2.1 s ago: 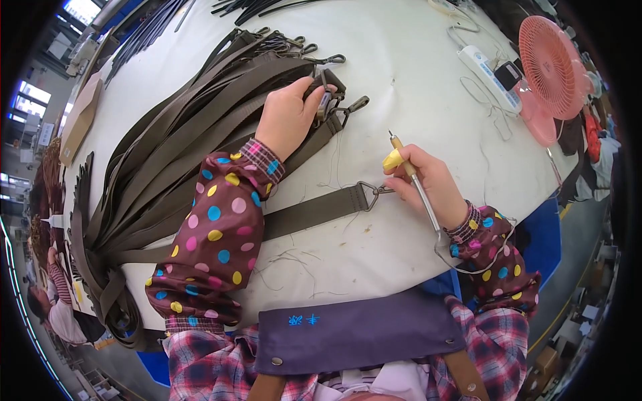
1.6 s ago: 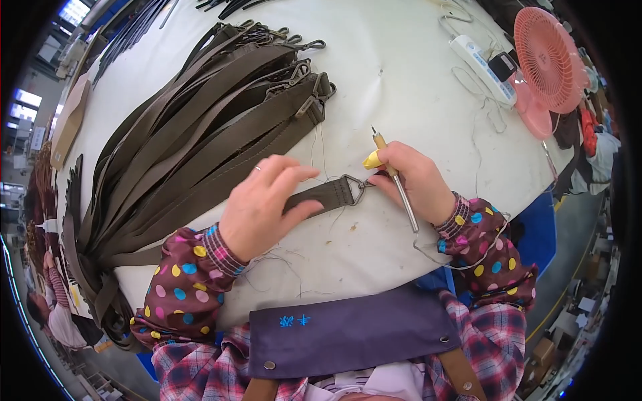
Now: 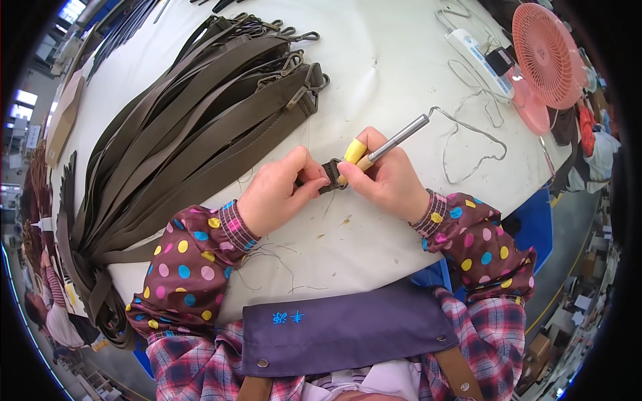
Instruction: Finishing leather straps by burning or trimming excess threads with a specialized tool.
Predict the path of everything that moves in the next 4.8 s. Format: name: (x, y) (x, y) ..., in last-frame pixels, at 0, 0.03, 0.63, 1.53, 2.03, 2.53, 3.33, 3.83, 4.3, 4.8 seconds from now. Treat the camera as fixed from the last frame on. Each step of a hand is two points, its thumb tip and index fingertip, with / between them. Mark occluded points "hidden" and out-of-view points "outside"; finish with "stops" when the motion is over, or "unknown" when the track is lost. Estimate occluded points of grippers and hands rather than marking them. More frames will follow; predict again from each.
olive strap with metal snap hook: (327, 176) (327, 176) (328, 175) (285, 201) (283, 202) stops
left hand: (316, 182)/(311, 176) (316, 182)/(311, 176) (319, 181)/(312, 176) (316, 185)/(321, 174) (321, 184)/(321, 175) (322, 182)/(322, 173) (323, 182)/(324, 176) (321, 181)/(325, 175) (327, 177)/(327, 171) (328, 177)/(330, 169)

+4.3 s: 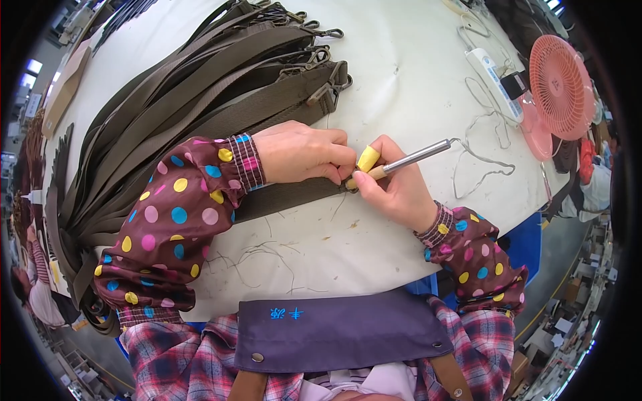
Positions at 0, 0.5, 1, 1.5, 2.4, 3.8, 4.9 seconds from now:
corded thread-burning pen: (400, 163) (399, 164) (399, 164) (402, 148) (408, 149) (398, 151) (428, 116)
olive strap with metal snap hook: (286, 196) (287, 196) (286, 196) (307, 192) (331, 182) (327, 190) (364, 144)
left hand: (337, 177)/(338, 171) (339, 177)/(341, 169) (339, 177)/(340, 169) (332, 165)/(324, 157) (330, 188)/(326, 170) (332, 172)/(324, 167) (351, 167)/(344, 146)
right hand: (354, 177)/(367, 168) (354, 177)/(366, 168) (354, 177)/(366, 168) (356, 159)/(368, 152) (363, 155)/(374, 150) (355, 159)/(367, 153) (408, 99)/(400, 90)

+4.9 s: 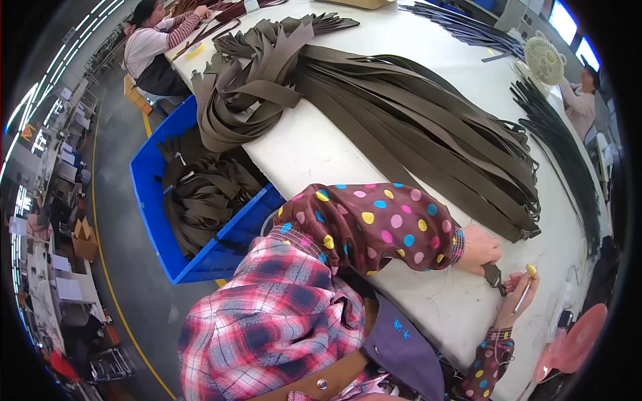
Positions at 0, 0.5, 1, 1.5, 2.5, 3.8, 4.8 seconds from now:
corded thread-burning pen: (525, 292) (532, 288) (538, 281) (537, 284) (533, 288) (522, 282) (533, 271)
olive strap with metal snap hook: (491, 273) (490, 273) (495, 268) (493, 270) (493, 270) (410, 176) (410, 176)
left hand: (478, 276)/(487, 263) (491, 271)/(498, 261) (496, 261)/(503, 256) (495, 261)/(501, 257) (490, 264)/(492, 261) (515, 296)/(501, 292) (526, 282)/(523, 279)
right hand: (527, 274)/(527, 266) (532, 272)/(537, 266) (536, 269)/(541, 262) (535, 271)/(542, 263) (532, 272)/(538, 265) (513, 274)/(530, 253) (507, 304)/(525, 295)

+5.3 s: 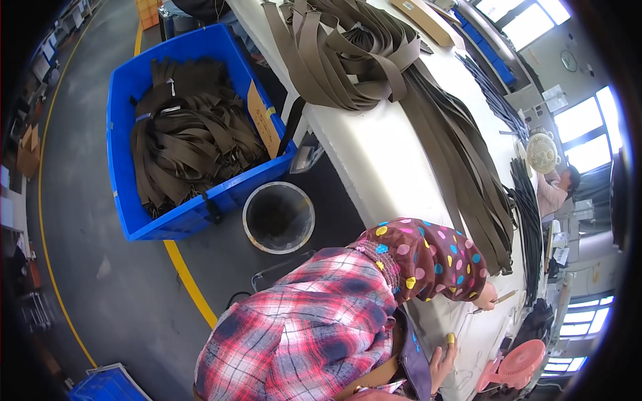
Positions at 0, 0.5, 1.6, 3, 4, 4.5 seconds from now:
corded thread-burning pen: (494, 303) hidden (493, 307) (481, 303) (509, 337) (502, 336)
right hand: (440, 348)/(452, 338) (453, 320)/(457, 294) (333, 220)/(326, 199) (333, 283)/(329, 237) (505, 328)/(509, 322) (506, 317)/(511, 316)

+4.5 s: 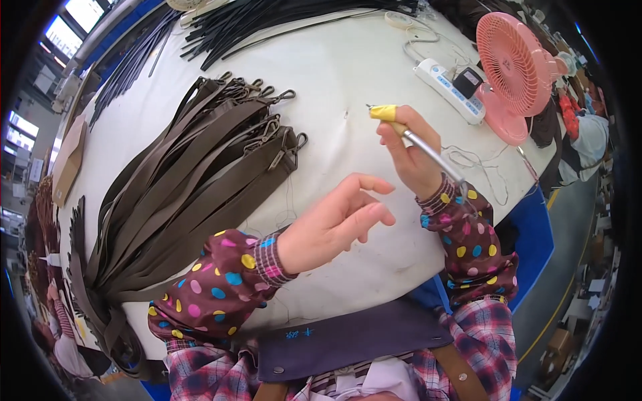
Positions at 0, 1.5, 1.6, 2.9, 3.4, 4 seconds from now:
corded thread-burning pen: (421, 144) (406, 153) (406, 152) (394, 161) (357, 197) (354, 206)
olive strap with metal snap hook: (142, 294) (308, 261) (309, 258) (216, 254) (294, 223) (297, 227)
left hand: (373, 201)/(384, 192) (338, 223)/(334, 206) (340, 221)/(335, 206) (302, 211)/(298, 199) (291, 238)/(282, 209) (297, 231)/(286, 206)
right hand: (377, 130)/(381, 114) (382, 148)/(376, 140) (383, 148)/(378, 139) (365, 150)/(365, 132) (344, 201)/(341, 178) (342, 207)/(335, 192)

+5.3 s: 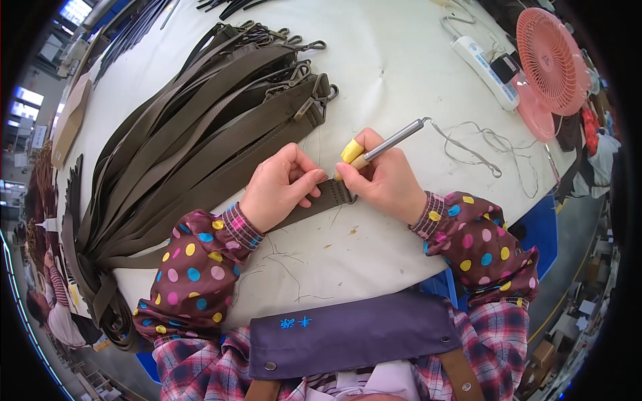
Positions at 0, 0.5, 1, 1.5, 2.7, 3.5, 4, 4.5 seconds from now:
corded thread-burning pen: (381, 148) (380, 147) (379, 148) (379, 147) (394, 142) (394, 157) (394, 149) (391, 164)
olive strap with metal snap hook: (317, 202) (318, 200) (318, 201) (317, 201) (326, 181) (325, 186) (318, 186) (275, 213)
right hand: (341, 168)/(352, 160) (341, 167)/(353, 159) (340, 167)/(353, 159) (341, 165)/(354, 157) (354, 160)/(362, 151) (353, 176)/(361, 167) (357, 165)/(364, 160) (352, 186)/(359, 177)

